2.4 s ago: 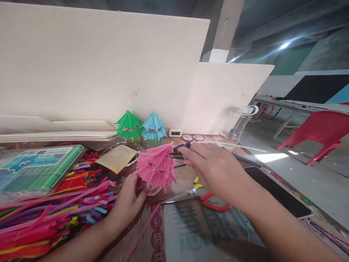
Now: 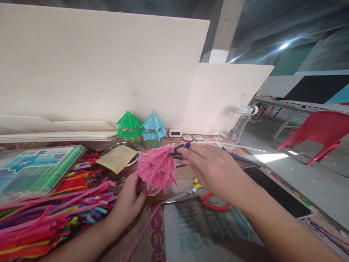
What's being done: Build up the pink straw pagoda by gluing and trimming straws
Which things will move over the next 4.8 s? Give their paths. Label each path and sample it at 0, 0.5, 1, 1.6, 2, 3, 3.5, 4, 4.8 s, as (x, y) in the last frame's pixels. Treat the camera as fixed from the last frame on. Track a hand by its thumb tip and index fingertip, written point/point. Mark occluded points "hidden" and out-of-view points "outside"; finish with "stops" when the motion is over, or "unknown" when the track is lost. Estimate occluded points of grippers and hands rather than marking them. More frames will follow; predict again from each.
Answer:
right hand: (189, 159)/(180, 153) (189, 159)/(179, 153) (189, 158)/(180, 154) (189, 158)/(179, 154) (187, 158)/(179, 154) (187, 158)/(178, 152) (189, 157)/(179, 151) (187, 158)/(176, 152) (188, 155)/(179, 146)

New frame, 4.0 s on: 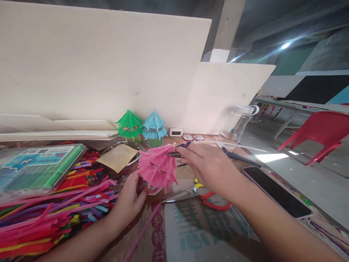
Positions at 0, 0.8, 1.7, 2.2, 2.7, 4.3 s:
pink straw pagoda: (158, 168) (155, 167) (153, 164) (154, 164) (154, 164) (147, 169)
metal tweezers: (177, 155) (179, 150) (170, 163) (169, 164) (169, 163) (188, 176)
left hand: (147, 184)/(148, 174) (147, 181)/(146, 177) (148, 181)/(146, 176) (149, 181)/(146, 177) (148, 182)/(147, 176) (141, 193)/(141, 171)
right hand: (188, 157)/(177, 151) (188, 154)/(180, 145) (177, 166)/(169, 159) (175, 168)/(167, 161) (176, 166)/(168, 159) (202, 188)/(196, 185)

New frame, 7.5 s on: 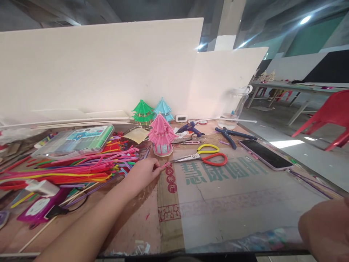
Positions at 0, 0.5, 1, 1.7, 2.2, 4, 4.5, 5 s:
pink straw pagoda: (161, 135) (161, 135) (161, 135) (161, 135) (160, 136) (144, 120) (166, 139) (168, 139)
scissors with red and yellow handles: (196, 156) (196, 156) (196, 156) (196, 156) (196, 156) (201, 153) (213, 146) (213, 141)
long pink straw: (160, 169) (166, 165) (181, 144) (176, 162) (180, 162) (184, 163) stops
left hand: (165, 167)/(159, 174) (167, 165)/(166, 168) (158, 134)/(157, 137) (165, 163)/(164, 167) (159, 156)/(158, 155) (149, 139)/(143, 130) (157, 148)/(154, 146) (168, 157)/(166, 153)

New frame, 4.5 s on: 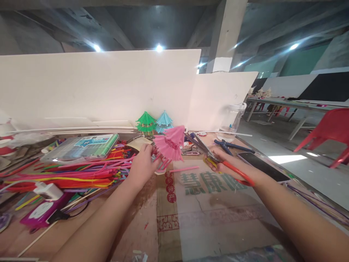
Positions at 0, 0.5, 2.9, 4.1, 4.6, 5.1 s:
pink straw pagoda: (168, 148) (170, 148) (179, 151) (180, 154) (180, 155) (166, 143)
scissors with red and yellow handles: (212, 156) (211, 151) (205, 164) (206, 165) (203, 167) (206, 156)
left hand: (159, 157)/(157, 154) (169, 165)/(168, 162) (171, 163)/(169, 164) (172, 165)/(170, 166) (171, 164)/(168, 166) (164, 155)/(161, 156)
right hand: (213, 165)/(207, 161) (211, 158)/(205, 156) (212, 168)/(197, 170) (216, 171)/(199, 171) (207, 177)/(195, 173) (201, 163)/(202, 153)

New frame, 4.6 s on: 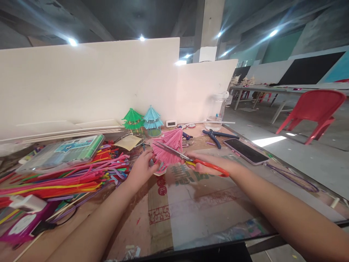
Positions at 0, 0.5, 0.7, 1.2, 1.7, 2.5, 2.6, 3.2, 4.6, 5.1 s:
pink straw pagoda: (167, 150) (152, 140) (152, 139) (153, 138) (160, 143) (164, 146) (164, 146) (165, 146) (153, 152) (153, 151)
scissors with red and yellow handles: (189, 159) (194, 148) (191, 152) (198, 146) (193, 155) (195, 155) (195, 155) (195, 155) (197, 151) (198, 151)
left hand: (159, 161)/(157, 162) (151, 152)/(149, 154) (152, 151)/(150, 152) (151, 150)/(149, 153) (156, 155)/(152, 158) (159, 157)/(157, 158) (160, 157)/(157, 158) (161, 157)/(158, 159) (163, 168)/(159, 163) (162, 167)/(159, 160)
right hand: (191, 168)/(183, 166) (189, 155)/(190, 146) (193, 159)/(190, 151) (196, 154)/(192, 149) (195, 165)/(192, 164) (194, 163)/(192, 162) (194, 163)/(192, 162) (194, 164)/(191, 163) (194, 157)/(197, 150) (194, 158)/(197, 150)

